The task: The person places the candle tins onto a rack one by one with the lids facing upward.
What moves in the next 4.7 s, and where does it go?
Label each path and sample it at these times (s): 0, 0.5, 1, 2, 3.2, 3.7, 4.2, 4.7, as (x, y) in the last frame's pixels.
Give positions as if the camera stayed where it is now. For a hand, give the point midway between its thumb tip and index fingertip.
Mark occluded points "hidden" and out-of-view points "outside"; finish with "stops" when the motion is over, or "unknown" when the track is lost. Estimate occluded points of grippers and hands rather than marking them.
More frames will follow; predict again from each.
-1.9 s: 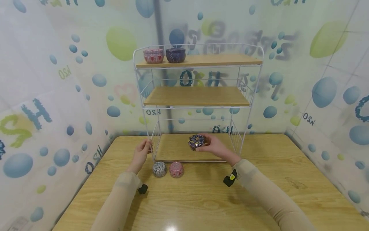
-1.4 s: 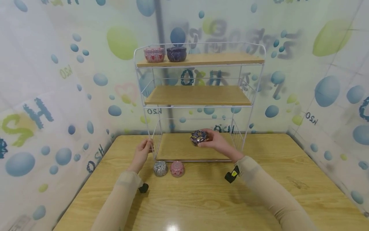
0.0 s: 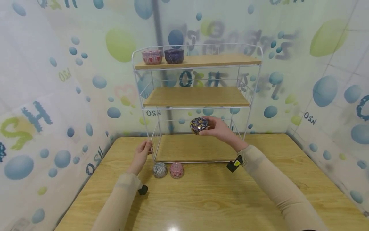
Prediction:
dark multicolored floral candle tin: (199, 126) (201, 121) (201, 117) (204, 101) (205, 75) (204, 66) (206, 53) (205, 47)
right hand: (196, 126) (199, 120) (198, 117) (201, 101) (202, 73) (201, 64) (203, 53) (202, 46)

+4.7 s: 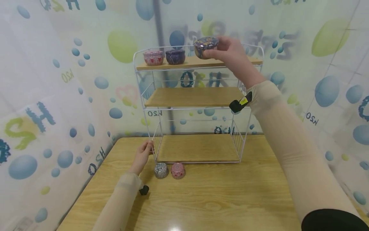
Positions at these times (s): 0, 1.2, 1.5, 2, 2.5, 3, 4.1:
dark multicolored floral candle tin: (206, 47) (203, 43) (203, 45) (200, 51) (199, 54) stops
right hand: (203, 47) (204, 40) (199, 44) (199, 55) (196, 57) (197, 58) (200, 59)

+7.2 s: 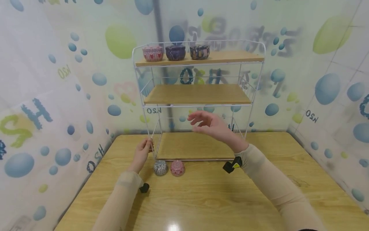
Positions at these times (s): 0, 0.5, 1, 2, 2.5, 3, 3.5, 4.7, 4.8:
pink candle tin with red hearts: (178, 168) (178, 168) (178, 168) (178, 168) (177, 168) (177, 167) (177, 168) (191, 160) (193, 160)
right hand: (188, 123) (181, 144) (178, 153) (174, 164) (173, 167) (172, 168) (172, 168) (187, 160) (188, 159)

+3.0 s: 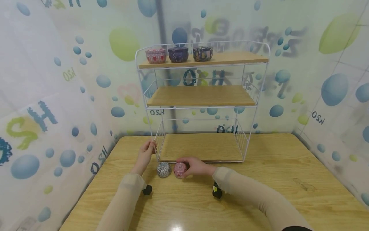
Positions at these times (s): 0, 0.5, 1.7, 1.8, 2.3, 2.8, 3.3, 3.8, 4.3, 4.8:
pink candle tin with red hearts: (180, 169) (180, 170) (194, 163) (196, 162) (200, 158) (201, 152) (199, 150) stops
right hand: (175, 169) (175, 170) (190, 162) (191, 161) (196, 157) (197, 151) (195, 150) (195, 149) (195, 147) (196, 146)

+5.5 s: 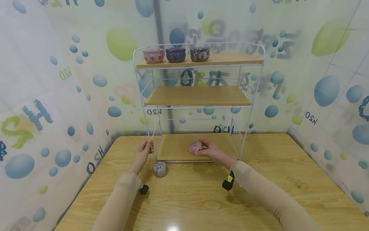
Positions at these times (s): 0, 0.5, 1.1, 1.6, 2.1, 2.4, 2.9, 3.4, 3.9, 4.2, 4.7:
pink candle tin with red hearts: (196, 148) (197, 146) (197, 146) (197, 145) (197, 144) (198, 142) (201, 138) (202, 135) (204, 132) (205, 130) (204, 127)
right hand: (193, 147) (194, 146) (193, 146) (194, 145) (194, 144) (194, 142) (196, 138) (197, 135) (199, 131) (200, 130) (199, 127)

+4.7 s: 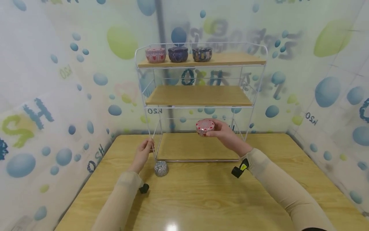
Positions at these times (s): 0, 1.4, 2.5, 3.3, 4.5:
pink candle tin with red hearts: (205, 127) (212, 112) (221, 91) (234, 68) (236, 44)
right hand: (200, 127) (207, 110) (216, 90) (228, 66) (231, 43)

